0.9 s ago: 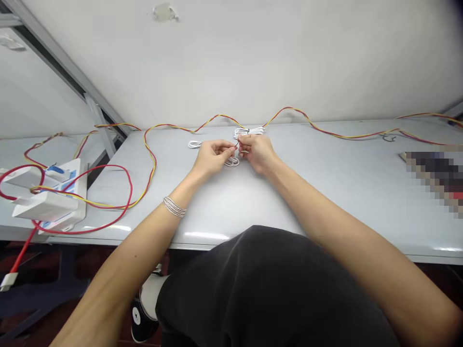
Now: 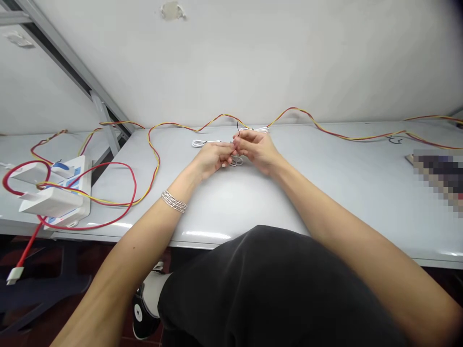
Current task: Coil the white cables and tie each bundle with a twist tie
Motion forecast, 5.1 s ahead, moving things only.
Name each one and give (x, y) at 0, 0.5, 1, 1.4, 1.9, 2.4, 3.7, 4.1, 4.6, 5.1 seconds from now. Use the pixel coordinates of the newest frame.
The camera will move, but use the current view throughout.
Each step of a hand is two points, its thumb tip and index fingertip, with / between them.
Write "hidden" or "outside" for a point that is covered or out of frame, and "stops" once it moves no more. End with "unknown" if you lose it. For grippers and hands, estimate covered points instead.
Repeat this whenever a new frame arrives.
black twist tie: (238, 131) (242, 128) (243, 126) (246, 125) (241, 131) (242, 129) (246, 133) (247, 132) stops
right hand: (232, 138)/(237, 141) (232, 138)/(239, 139) (231, 136)/(239, 137) (232, 133)/(243, 137) (232, 138)/(244, 142) (231, 139)/(240, 144) (237, 144)/(243, 150) (237, 139)/(246, 144) stops

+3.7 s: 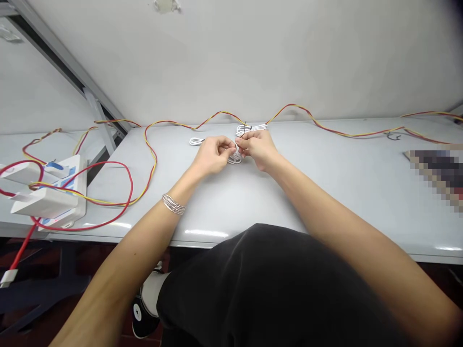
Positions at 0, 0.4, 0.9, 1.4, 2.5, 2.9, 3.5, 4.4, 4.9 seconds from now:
black twist tie: (244, 130) (245, 129) (248, 124) (244, 126) (241, 127) (239, 129) (228, 132) (235, 143) (226, 149)
left hand: (233, 151)/(234, 152) (238, 151)/(236, 151) (242, 146)/(237, 151) (242, 150)/(237, 150) (239, 149)/(235, 147) (241, 146)/(234, 149) (232, 150)/(231, 150) (236, 155)/(235, 157) (226, 136)/(226, 142)
right hand: (235, 142)/(241, 148) (235, 136)/(244, 142) (231, 130)/(244, 141) (231, 130)/(244, 140) (230, 132)/(241, 141) (230, 136)/(239, 141) (234, 143)/(234, 146) (236, 139)/(239, 142) (228, 145)/(231, 146)

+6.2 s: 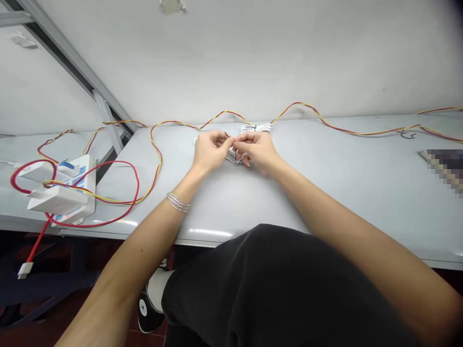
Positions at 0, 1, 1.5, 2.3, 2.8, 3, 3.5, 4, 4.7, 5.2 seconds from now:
left hand: (235, 139)/(233, 144) (229, 135)/(230, 142) (224, 132)/(227, 138) (225, 124)/(225, 133) (225, 123)/(225, 130) (227, 121)/(227, 129) (230, 123)/(230, 130) (230, 126)/(227, 129) (234, 138)/(233, 139) (233, 131)/(230, 136)

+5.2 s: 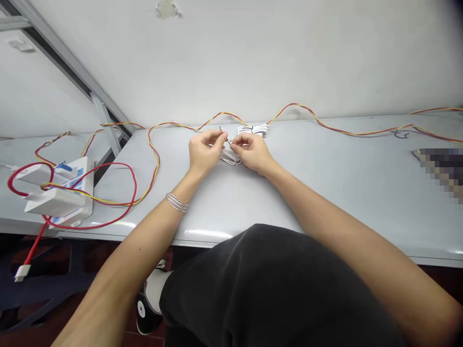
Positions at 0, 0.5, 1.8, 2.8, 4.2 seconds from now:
left hand: (229, 132)/(227, 137) (221, 132)/(217, 133) (224, 131)/(218, 135) (216, 129)/(216, 133) (214, 135)/(215, 135)

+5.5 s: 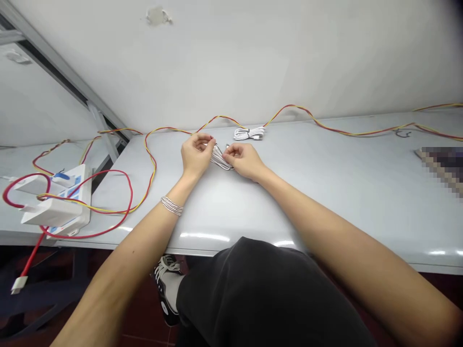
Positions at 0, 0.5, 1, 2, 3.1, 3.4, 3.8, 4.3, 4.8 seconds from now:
black twist tie: (219, 150) (220, 150) (221, 148) (222, 148) (225, 150) (224, 148) (224, 147) (224, 142) (245, 145)
left hand: (216, 140)/(211, 141) (217, 139)/(212, 140) (218, 139)/(215, 139) (218, 139)/(216, 140) (223, 143)/(219, 141) (225, 143)/(219, 143) (225, 141)/(218, 144) (221, 150)/(216, 143) (216, 151)/(214, 145)
right hand: (223, 157)/(225, 160) (224, 157)/(226, 159) (224, 155)/(227, 158) (224, 154)/(228, 157) (224, 156)/(230, 160) (222, 156)/(229, 160) (223, 151)/(232, 156) (229, 149)/(233, 153) (249, 152)/(248, 155)

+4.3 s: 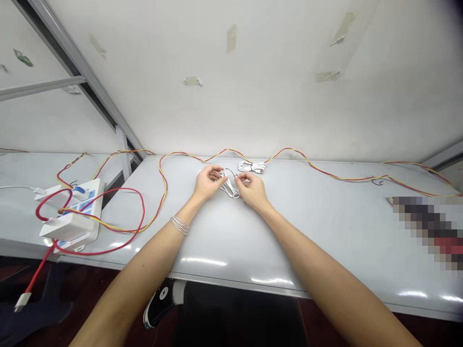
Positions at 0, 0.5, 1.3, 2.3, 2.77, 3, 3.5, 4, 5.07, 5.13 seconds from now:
coiled white cable: (229, 186) (229, 186) (228, 181) (231, 179) (228, 177) (222, 173) (232, 176) (238, 174) (232, 175) (232, 175)
black twist tie: (231, 172) (248, 175) (242, 176) (240, 174) (238, 175) hidden hidden hidden hidden hidden
left hand: (227, 177)/(223, 171) (222, 178)/(221, 172) (231, 187)/(227, 187) (234, 184)/(228, 182) (230, 183)/(228, 174) (228, 179)/(224, 171) (230, 187)/(234, 175) (234, 183)/(227, 165) (233, 183)/(236, 180) (233, 182)/(236, 181)
right hand: (235, 178)/(237, 182) (251, 182)/(250, 184) (236, 182)/(235, 188) (236, 184)/(233, 181) (233, 181)/(231, 178) (231, 179)/(229, 179) (224, 181)/(226, 178) unknown

